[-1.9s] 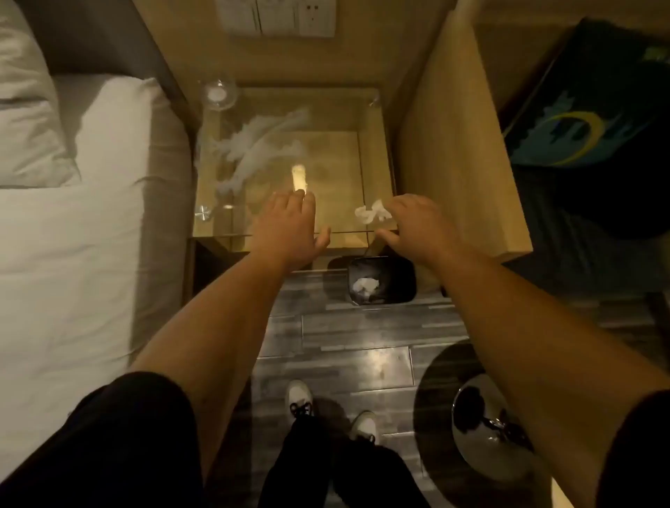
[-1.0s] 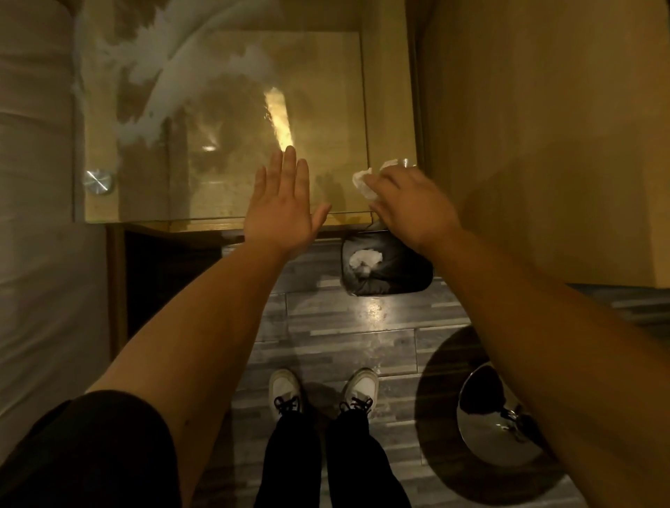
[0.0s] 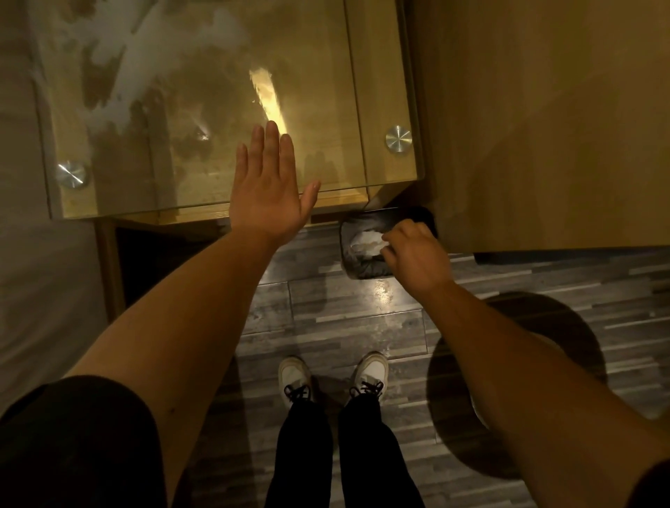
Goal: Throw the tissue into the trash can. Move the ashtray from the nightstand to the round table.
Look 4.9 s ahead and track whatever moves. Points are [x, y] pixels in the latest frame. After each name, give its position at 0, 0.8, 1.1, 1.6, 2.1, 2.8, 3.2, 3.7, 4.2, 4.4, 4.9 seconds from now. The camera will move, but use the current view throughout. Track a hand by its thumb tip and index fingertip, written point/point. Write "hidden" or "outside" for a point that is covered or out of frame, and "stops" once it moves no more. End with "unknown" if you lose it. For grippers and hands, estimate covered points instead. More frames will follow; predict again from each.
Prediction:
left hand: [314, 176]/[280, 134] [306, 179]/[270, 132] [283, 182]/[230, 124] [145, 173]/[45, 102] [18, 69]/outside outside outside outside outside outside outside
right hand: [386, 251]/[390, 243] [374, 213]/[380, 196] [343, 191]/[362, 136] [201, 140]/[213, 45] [70, 67]/outside outside outside outside outside outside outside

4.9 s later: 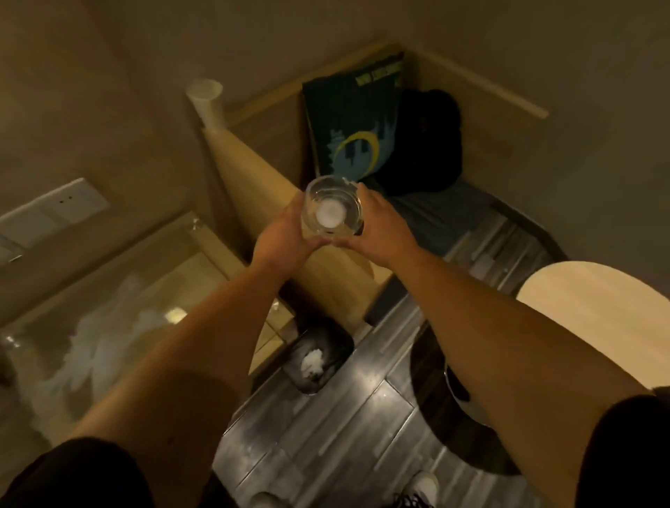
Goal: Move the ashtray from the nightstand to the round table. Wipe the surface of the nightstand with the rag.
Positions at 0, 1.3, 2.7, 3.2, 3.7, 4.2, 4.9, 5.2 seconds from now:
round glass ashtray: [332, 208] [628, 329] [602, 334] [602, 334] [602, 334] [602, 334] [602, 334] hidden
dark blue rag: hidden outside outside outside outside outside [304, 241] [163, 307]
left hand: [339, 235]/[308, 192] [633, 345]/[632, 307] [618, 351]/[613, 308] outside outside outside [307, 259]/[289, 246] [169, 323]/[152, 313]
right hand: [325, 239]/[360, 180] [625, 342]/outside [650, 364]/outside outside outside outside [364, 250]/[367, 217] [216, 289]/[218, 253]

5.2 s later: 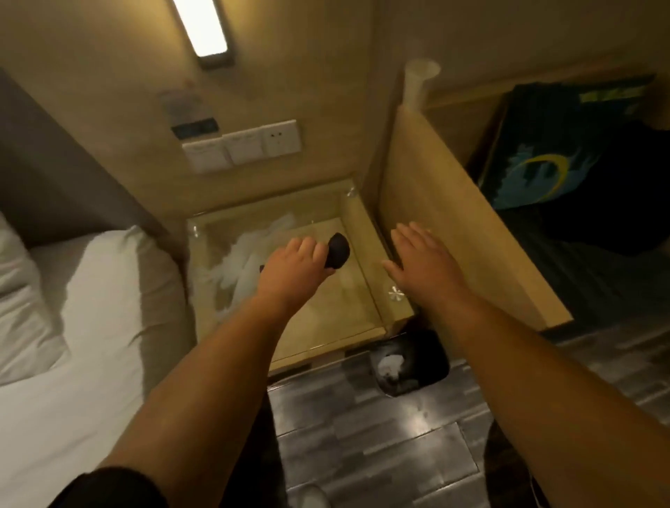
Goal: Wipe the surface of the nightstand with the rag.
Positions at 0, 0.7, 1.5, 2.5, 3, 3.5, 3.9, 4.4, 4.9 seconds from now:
dark blue rag: [332, 252] [245, 262] [216, 233] [212, 276] [222, 362] [236, 338] [223, 199] [233, 220] [247, 320]
left hand: [333, 269]/[321, 253] [250, 274]/[235, 271] [213, 249]/[208, 239] [208, 288]/[216, 276] [219, 380]/[228, 358] [225, 335]/[233, 330] [220, 209]/[223, 195] [233, 229]/[237, 213] [248, 341]/[255, 314]
right hand: [383, 257]/[395, 224] [293, 253]/[298, 230] [291, 256]/[302, 237] [295, 255]/[305, 236] stops

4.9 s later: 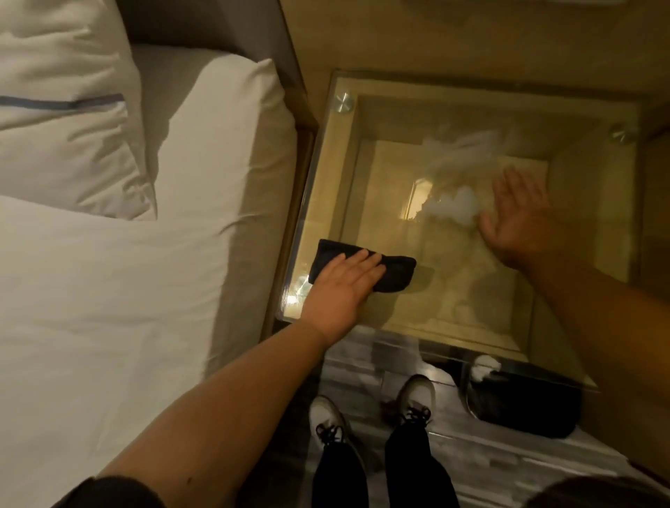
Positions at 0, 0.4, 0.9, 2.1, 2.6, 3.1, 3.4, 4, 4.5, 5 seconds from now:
dark blue rag: [364, 267] [360, 315] [384, 345] [430, 187] [412, 323] [427, 272] [455, 64] [429, 124] [405, 260] [409, 338]
left hand: [356, 295]/[380, 266] [354, 341]/[375, 315] [364, 333]/[380, 326] [422, 210]/[443, 186] [404, 351]/[426, 328] [412, 262]/[431, 248] [435, 69]/[445, 55] [421, 138]/[432, 123] [396, 284]/[417, 260] [404, 355]/[419, 338]
right hand: [481, 211]/[500, 179] [480, 211]/[499, 180] [483, 210]/[500, 180] [495, 207]/[501, 180] [535, 248]/[544, 215] [534, 250]/[541, 223] stops

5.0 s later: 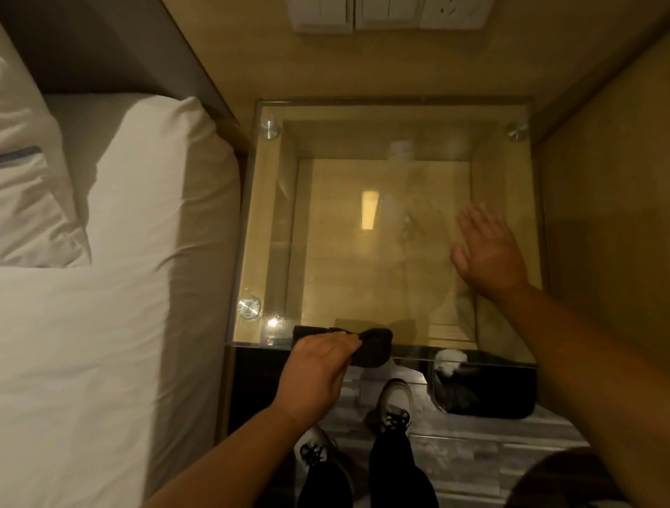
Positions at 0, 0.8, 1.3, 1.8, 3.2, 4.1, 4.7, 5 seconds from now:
dark blue rag: [351, 344] [419, 105] [411, 136] [389, 287] [463, 103] [425, 311] [437, 393] [437, 316]
left hand: [347, 361]/[361, 342] [407, 113]/[419, 98] [405, 147]/[414, 137] [384, 310]/[404, 288] [453, 111]/[464, 94] [413, 344]/[444, 317] [418, 389]/[431, 374] [406, 360]/[440, 321]
right hand: [454, 246]/[461, 220] [455, 248]/[461, 218] [457, 248]/[462, 221] [462, 249]/[461, 222] [495, 264]/[500, 235] [507, 261]/[500, 238] [512, 297]/[511, 267] [552, 322]/[564, 282]

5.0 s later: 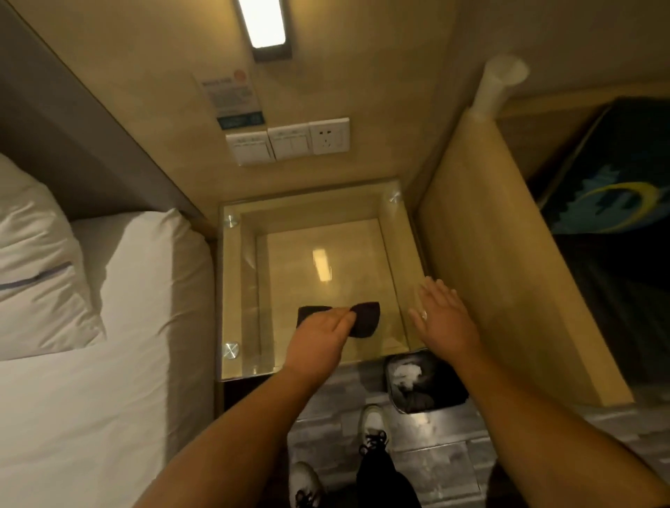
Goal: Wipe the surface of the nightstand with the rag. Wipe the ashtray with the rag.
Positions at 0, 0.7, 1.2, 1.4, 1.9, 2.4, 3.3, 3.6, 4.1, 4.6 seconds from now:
dark blue rag: [348, 317] [558, 425] outside outside outside outside outside outside outside outside
left hand: [335, 349]/[350, 319] [498, 418]/[561, 409] outside outside outside outside outside outside outside outside
right hand: [412, 307]/[419, 283] outside outside outside outside outside outside outside outside outside

